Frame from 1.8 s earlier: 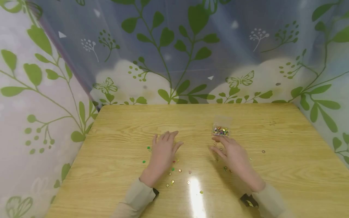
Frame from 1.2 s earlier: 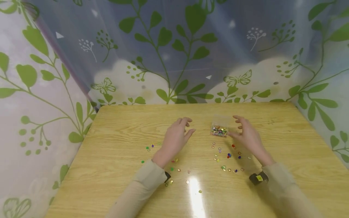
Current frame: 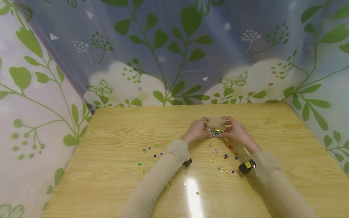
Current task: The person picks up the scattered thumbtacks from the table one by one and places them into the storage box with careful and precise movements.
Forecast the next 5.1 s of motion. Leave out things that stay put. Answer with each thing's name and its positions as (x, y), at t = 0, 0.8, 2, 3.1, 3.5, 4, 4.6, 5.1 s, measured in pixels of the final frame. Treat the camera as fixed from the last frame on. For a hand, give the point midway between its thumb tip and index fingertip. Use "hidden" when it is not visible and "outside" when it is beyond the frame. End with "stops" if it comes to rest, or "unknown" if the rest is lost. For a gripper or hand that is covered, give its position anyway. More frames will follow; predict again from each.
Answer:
clear plastic storage box of thumbtacks: (215, 129) (201, 131) (195, 148) (195, 155) stops
left hand: (209, 127) (195, 132) (188, 148) (191, 154) stops
right hand: (217, 125) (205, 127) (197, 142) (198, 149) (226, 137) (250, 146) stops

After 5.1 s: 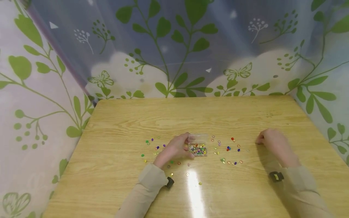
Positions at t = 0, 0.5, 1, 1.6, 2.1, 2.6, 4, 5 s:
dark metallic thumbtack: (257, 142) (223, 139) (200, 145) hidden hidden hidden hidden hidden
pale gold thumbtack: (249, 150) (249, 150) (249, 150) (249, 150) (249, 150) (247, 150) (203, 143) hidden
right hand: (253, 139) (222, 138) (199, 142) (237, 134) (246, 147) (242, 148) (204, 141) (237, 147)

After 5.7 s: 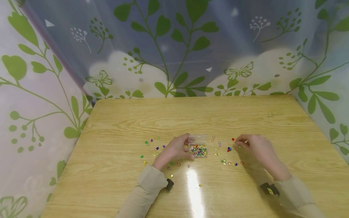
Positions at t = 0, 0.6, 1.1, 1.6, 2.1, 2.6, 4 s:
blue thumbtack: (235, 143) (209, 146) (207, 144) hidden hidden hidden hidden
copper thumbtack: (242, 163) (242, 163) (242, 163) (242, 163) (241, 163) (236, 156) hidden
right hand: (233, 141) (209, 144) (207, 143) (231, 147) (236, 160) (235, 154) (212, 142)

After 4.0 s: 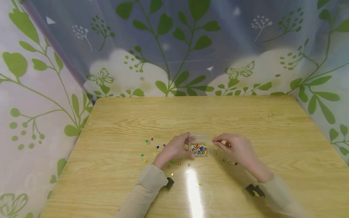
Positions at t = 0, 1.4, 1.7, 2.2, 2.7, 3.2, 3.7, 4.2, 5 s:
blue thumbtack: (236, 163) (233, 156) (222, 150) (205, 145) hidden hidden hidden hidden hidden
gold thumbtack: hidden hidden hidden hidden hidden (234, 163) (234, 163) (234, 161) (208, 144)
right hand: (212, 141) (231, 154) (220, 148) (206, 143) (203, 140) (224, 146) (229, 158) (230, 158) (208, 144)

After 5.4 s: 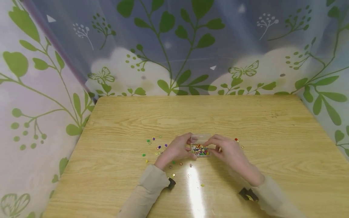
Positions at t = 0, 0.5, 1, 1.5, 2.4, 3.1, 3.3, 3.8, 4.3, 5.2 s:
gold thumbtack: (243, 147) (243, 147) (241, 147) (232, 145) (207, 146) hidden hidden hidden hidden hidden
gold thumbtack: (238, 142) (238, 142) (238, 142) (238, 142) (238, 142) (238, 142) (238, 142) (238, 140) (219, 141) hidden
right hand: (206, 145) (232, 136) (238, 146) (230, 144) (207, 146) (233, 133) (234, 139) (236, 137) (218, 141) (215, 132)

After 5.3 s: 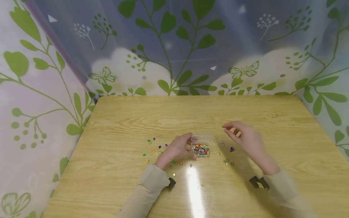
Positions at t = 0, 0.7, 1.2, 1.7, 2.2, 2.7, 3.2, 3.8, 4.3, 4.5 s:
red thumbtack: hidden (235, 140) (225, 141) (208, 143) hidden hidden hidden hidden hidden hidden
pink thumbtack: (216, 137) (216, 137) (216, 137) (216, 137) (216, 137) (216, 137) (216, 137) (218, 133) (203, 140) (200, 141)
right hand: (221, 128) (232, 139) (223, 141) (208, 142) (208, 136) (218, 130) (215, 135) (217, 131) (203, 138) (202, 139)

